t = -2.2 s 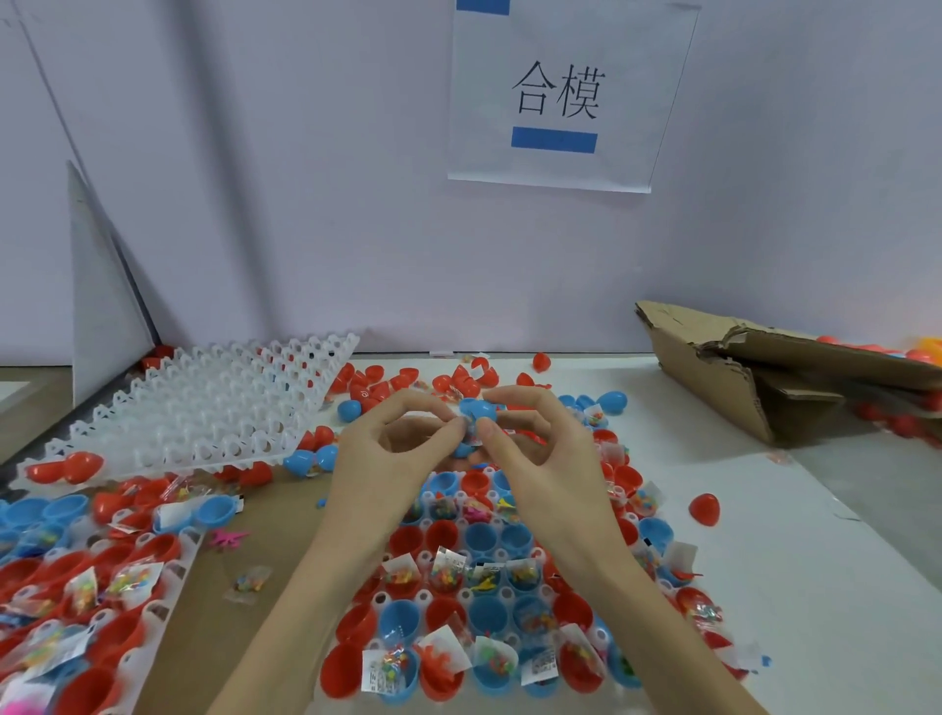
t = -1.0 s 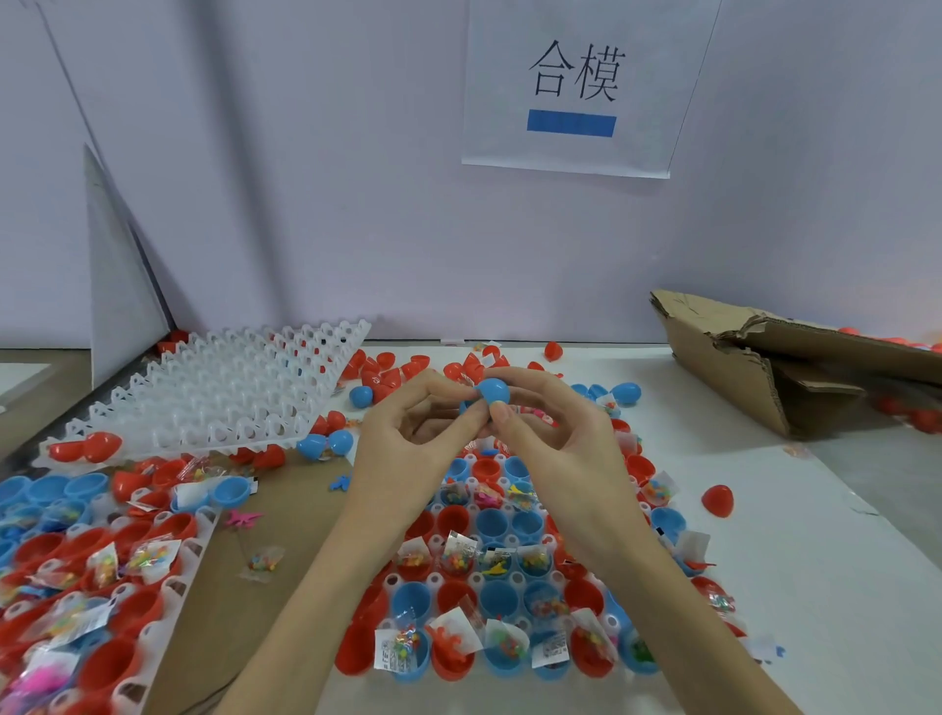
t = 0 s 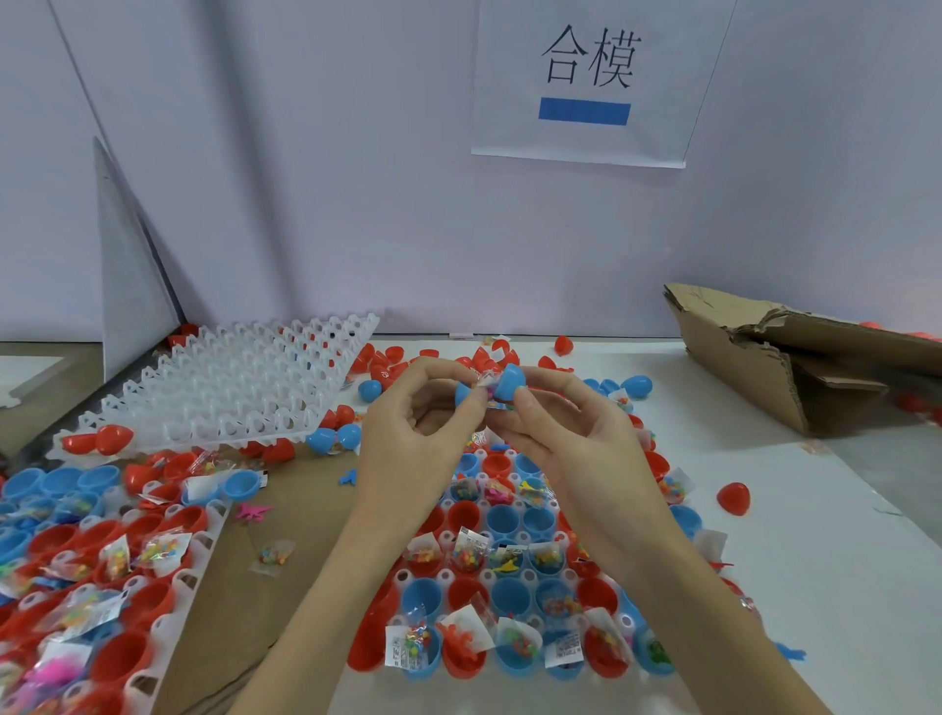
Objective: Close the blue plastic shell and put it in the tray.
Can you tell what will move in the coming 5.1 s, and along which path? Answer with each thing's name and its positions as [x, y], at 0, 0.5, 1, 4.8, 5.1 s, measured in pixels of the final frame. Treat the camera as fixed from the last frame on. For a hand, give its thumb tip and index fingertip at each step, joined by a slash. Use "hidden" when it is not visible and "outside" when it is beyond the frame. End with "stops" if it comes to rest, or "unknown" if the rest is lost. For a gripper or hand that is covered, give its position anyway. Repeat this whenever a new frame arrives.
left hand: [483, 390]/[478, 383] [462, 374]/[463, 378] [486, 396]/[492, 379] [498, 379]/[527, 379] [497, 380]/[528, 387]
right hand: [524, 386]/[518, 365] [496, 400]/[497, 370] [509, 397]/[506, 365] [489, 408]/[511, 347] [497, 408]/[507, 363]

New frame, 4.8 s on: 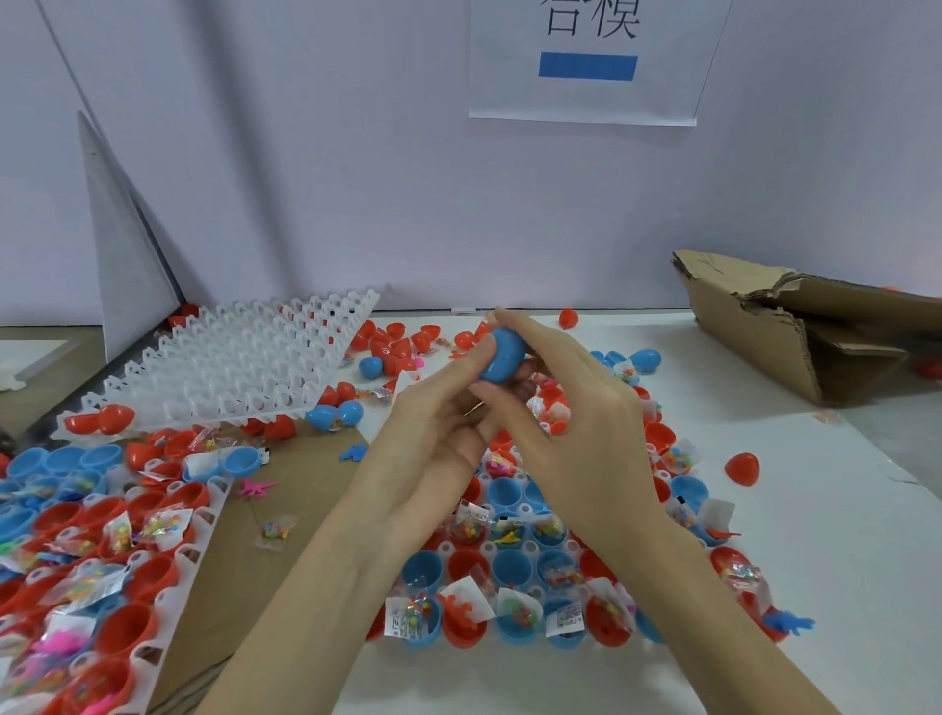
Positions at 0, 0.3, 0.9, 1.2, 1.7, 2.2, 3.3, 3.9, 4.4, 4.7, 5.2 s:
blue plastic egg shell: [502, 355] [505, 361] [512, 364] [512, 369] [504, 368] [511, 371] [512, 362] [505, 363] [504, 359] [656, 269] [708, 258]
left hand: [494, 347]/[526, 348] [494, 349]/[528, 356] [490, 345]/[541, 363] [496, 340]/[531, 365] [495, 340]/[546, 360] [502, 349]/[545, 372] [502, 347]/[544, 364] [482, 350]/[522, 359] [464, 335]/[515, 359] [398, 327]/[458, 362] [395, 328]/[455, 369]
right hand: [486, 378]/[509, 314] [495, 378]/[505, 331] [489, 380]/[512, 325] [497, 389]/[510, 331] [493, 382]/[504, 326] [481, 388]/[498, 325] [500, 383]/[511, 328] [477, 387]/[502, 310] [490, 382]/[506, 330] [654, 271]/[634, 275] [708, 269]/[698, 272]

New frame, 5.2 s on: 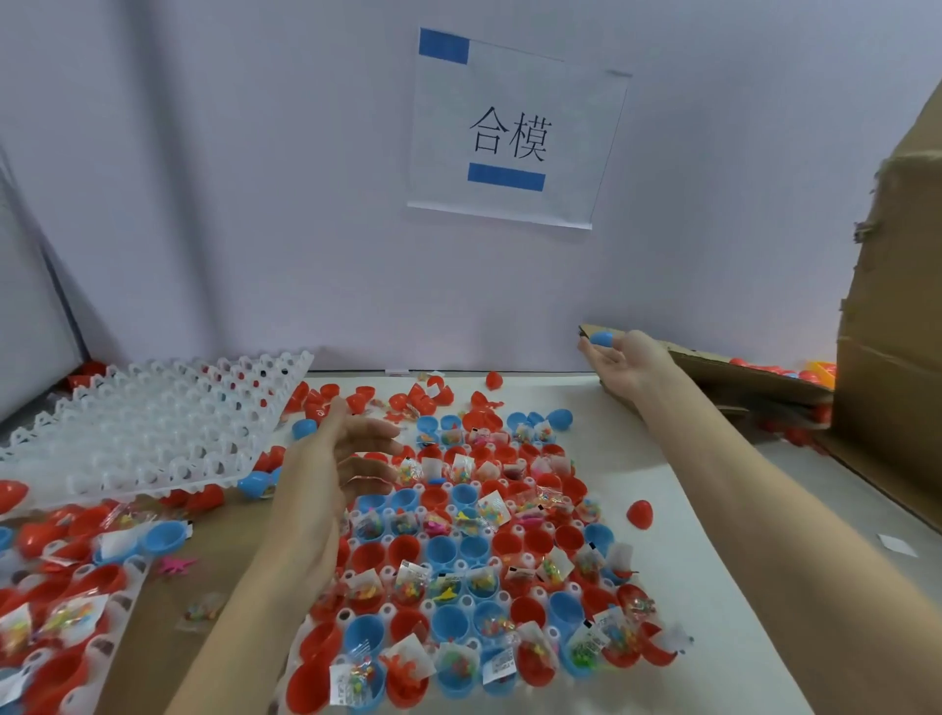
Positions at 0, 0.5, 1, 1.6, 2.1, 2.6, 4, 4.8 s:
blue plastic egg shell: [427, 431] [427, 431] [426, 427] [424, 429] [451, 437] [437, 450] [437, 434] [439, 428]
left hand: [342, 399]/[397, 436] [301, 402]/[359, 429] [303, 408]/[362, 434] [444, 474]/[417, 420] [431, 451]/[427, 438] [447, 458]/[437, 445] [431, 436]/[427, 409] [441, 437]/[421, 412]
right hand: [604, 346]/[597, 347] [500, 386]/[482, 383] [443, 424]/[415, 423] [447, 401]/[421, 406] [468, 436]/[455, 402] [457, 448]/[432, 419] [446, 444]/[447, 414] [465, 429]/[454, 397]

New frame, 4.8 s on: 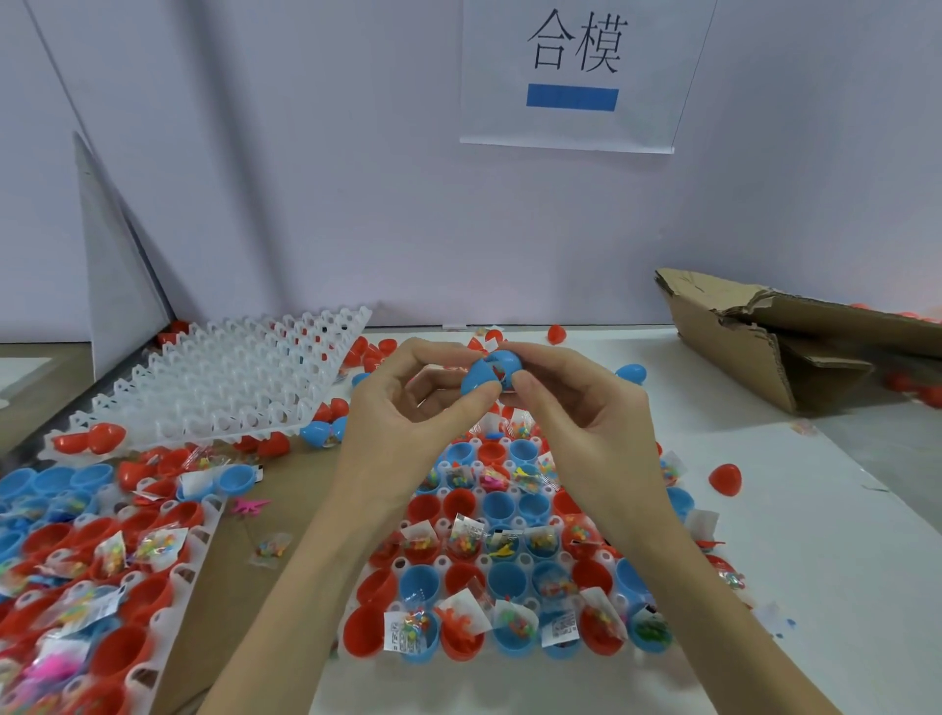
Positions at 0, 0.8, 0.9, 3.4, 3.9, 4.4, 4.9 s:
blue plastic egg shell: [492, 373] [482, 381] [485, 379] [569, 332] [761, 286] hidden hidden
blue plastic egg shell: hidden hidden hidden [509, 382] [509, 382] [509, 382] [499, 357]
left hand: [496, 386]/[474, 359] [487, 388]/[480, 345] [489, 387]/[471, 328] [419, 338]/[457, 367] [401, 351]/[439, 395] [386, 350]/[429, 394] [449, 386]/[444, 380]
right hand: [523, 378]/[511, 343] [510, 385]/[501, 350] [511, 383]/[505, 348] [585, 313]/[546, 341] [722, 252]/[657, 285] [518, 355]/[496, 353] [517, 340]/[516, 347]

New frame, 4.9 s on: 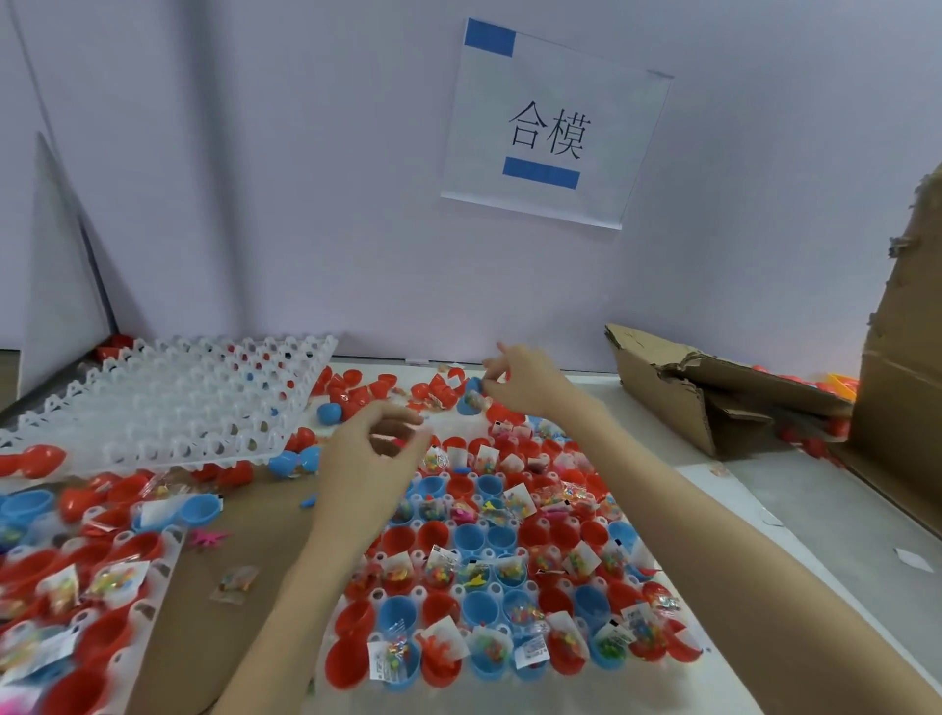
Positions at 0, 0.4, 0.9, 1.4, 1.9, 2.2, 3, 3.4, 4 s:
blue plastic egg shell: [471, 397] [470, 432] [479, 444] [477, 447] [478, 434] [481, 436] [479, 436] [476, 433] [501, 439]
left hand: [431, 423]/[427, 417] [475, 438]/[471, 415] [475, 453]/[476, 421] [489, 456]/[471, 425] [481, 445]/[468, 400] [491, 444]/[471, 406] [480, 449]/[466, 403] [464, 450]/[462, 411] [467, 460]/[475, 427]
right hand: [485, 381]/[484, 387] [488, 413]/[480, 419] [495, 432]/[493, 424] [487, 434]/[480, 416] [493, 428]/[490, 402] [498, 427]/[492, 405] [496, 437]/[484, 410] [466, 449]/[473, 396] [475, 451]/[483, 408]

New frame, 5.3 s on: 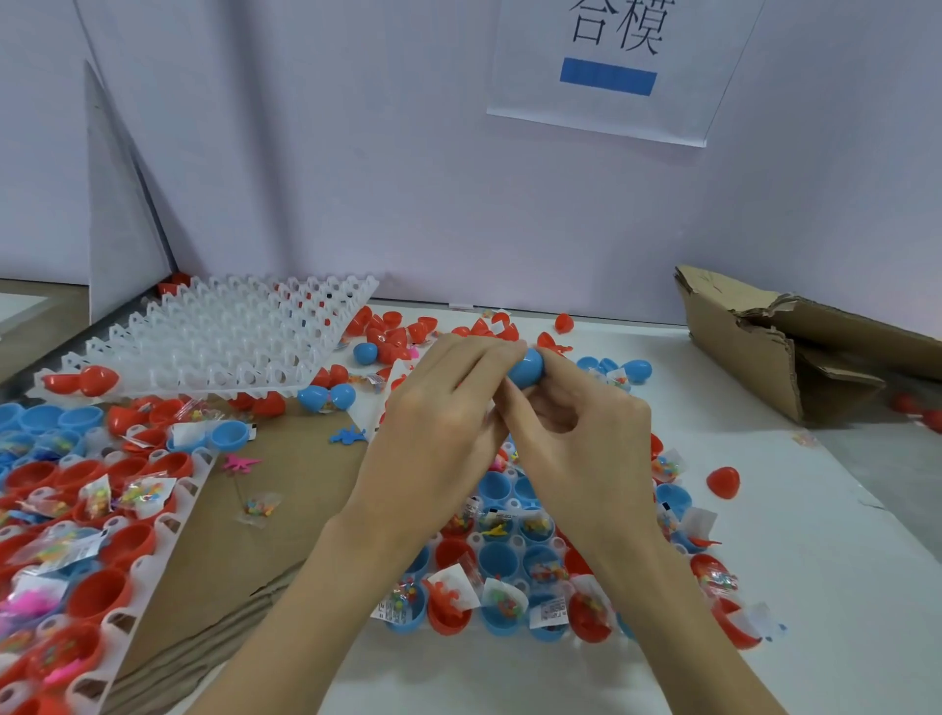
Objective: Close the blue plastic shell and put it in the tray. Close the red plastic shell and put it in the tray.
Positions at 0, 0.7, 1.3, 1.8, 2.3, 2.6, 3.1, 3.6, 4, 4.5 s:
blue plastic egg shell: [525, 367] [515, 348] [514, 356] [510, 364] [509, 365] [516, 367] [517, 364] [501, 368] [644, 276] [841, 297]
left hand: [496, 393]/[506, 344] [494, 363]/[517, 305] [513, 379]/[524, 319] [515, 381]/[521, 321] [514, 385]/[520, 333] [506, 375]/[514, 335] [505, 394]/[507, 326] [491, 389]/[492, 339] [498, 377]/[482, 303] [446, 382]/[450, 375]
right hand: [494, 381]/[499, 358] [537, 339]/[502, 333] [542, 348]/[503, 340] [532, 353]/[490, 354] [523, 352]/[482, 357] [526, 352]/[473, 361] [497, 374]/[515, 337] [505, 381]/[488, 352] [657, 270]/[614, 276] [639, 311]/[621, 306]

